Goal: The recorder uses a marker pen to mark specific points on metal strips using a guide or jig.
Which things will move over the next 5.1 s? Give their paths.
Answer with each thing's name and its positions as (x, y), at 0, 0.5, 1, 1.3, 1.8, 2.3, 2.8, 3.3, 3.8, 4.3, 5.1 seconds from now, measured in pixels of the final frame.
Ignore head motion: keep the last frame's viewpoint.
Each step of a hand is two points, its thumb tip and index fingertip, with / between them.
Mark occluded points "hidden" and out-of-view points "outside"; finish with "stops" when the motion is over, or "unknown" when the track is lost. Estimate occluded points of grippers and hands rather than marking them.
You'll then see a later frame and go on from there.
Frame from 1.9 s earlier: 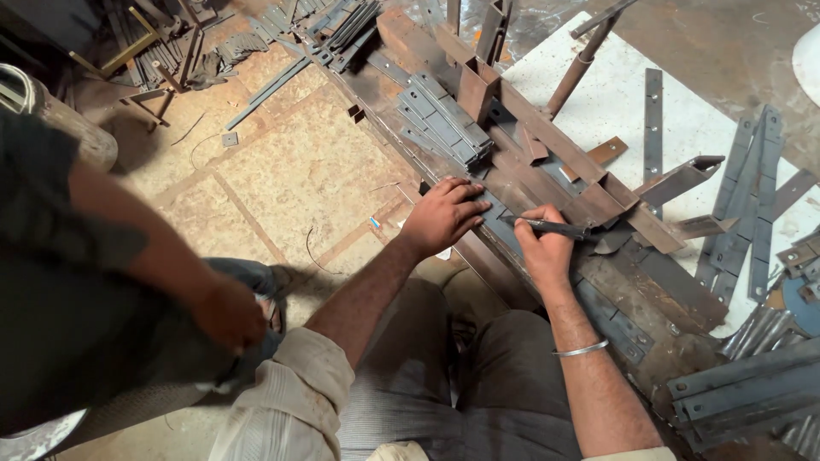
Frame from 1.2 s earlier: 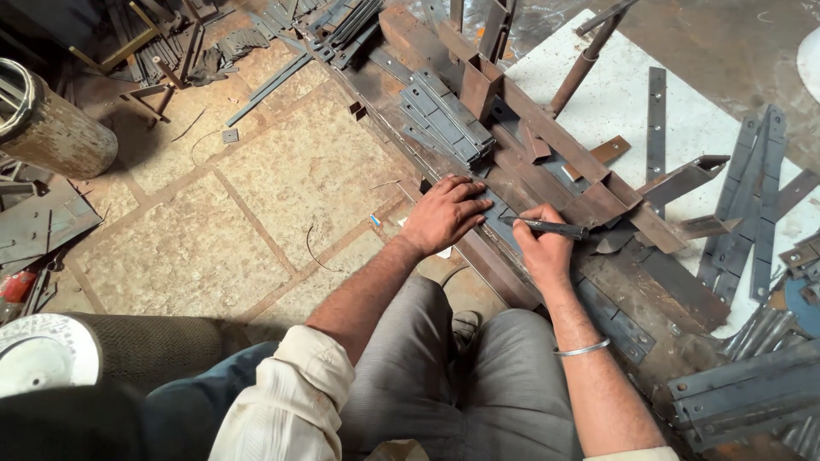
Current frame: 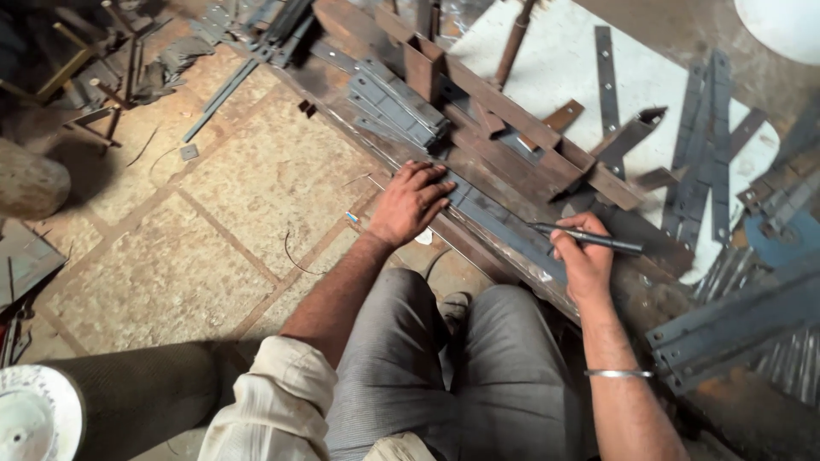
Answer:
black marker pen: (589, 238) (559, 237) (554, 238) (552, 240) (567, 243) (614, 273) (608, 272) (607, 270) (603, 270) (610, 303) (601, 324)
right hand: (554, 233)/(560, 226) (525, 232)/(531, 230) (521, 233)/(527, 230) (520, 237)/(524, 235) (533, 241)/(537, 239) (574, 265)/(580, 263) (570, 264)/(576, 263) (570, 263)/(575, 262) (565, 268)/(569, 266) (587, 286)/(581, 271) (595, 281)/(617, 261)

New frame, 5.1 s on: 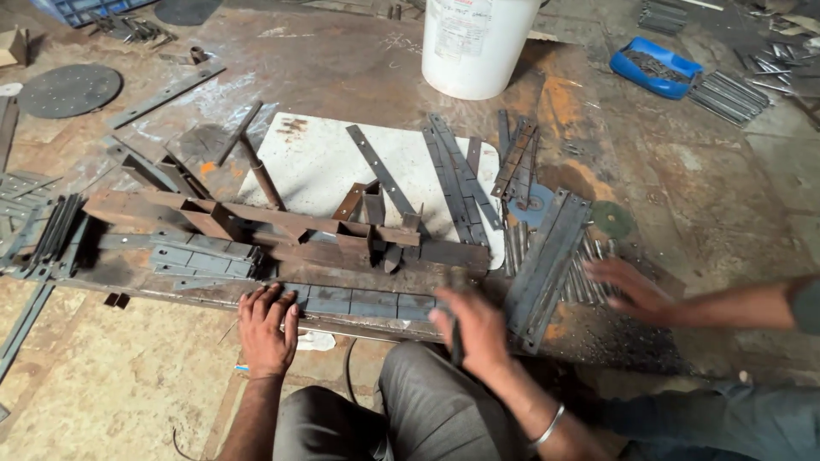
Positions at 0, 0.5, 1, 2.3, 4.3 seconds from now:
black marker pen: (456, 339) (433, 210) (437, 224) (501, 214) hidden
bunch of marked grey metal strips: (457, 179) (433, 150) (434, 168) (439, 179) (439, 179)
left hand: (295, 307)/(290, 292) (289, 299)/(284, 286) (294, 298)/(290, 285) (292, 295)/(290, 284) (303, 309)/(308, 301)
right hand: (434, 310)/(439, 287) (432, 209)/(445, 190) (431, 217)/(450, 200) (482, 197)/(507, 172) outside

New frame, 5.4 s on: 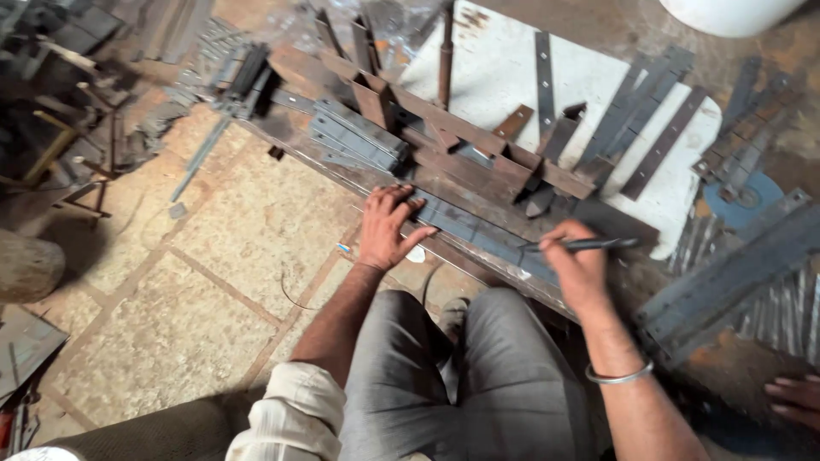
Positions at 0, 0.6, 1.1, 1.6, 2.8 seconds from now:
black marker pen: (584, 245) (631, 303) (606, 300) (504, 240) (618, 310)
left hand: (434, 230)/(420, 199) (436, 226)/(422, 202) (414, 227)/(401, 208) unknown
right hand: (553, 244)/(553, 240) (599, 292)/(605, 287) (570, 282)/(576, 277) (483, 244)/(490, 237) (577, 296)/(580, 293)

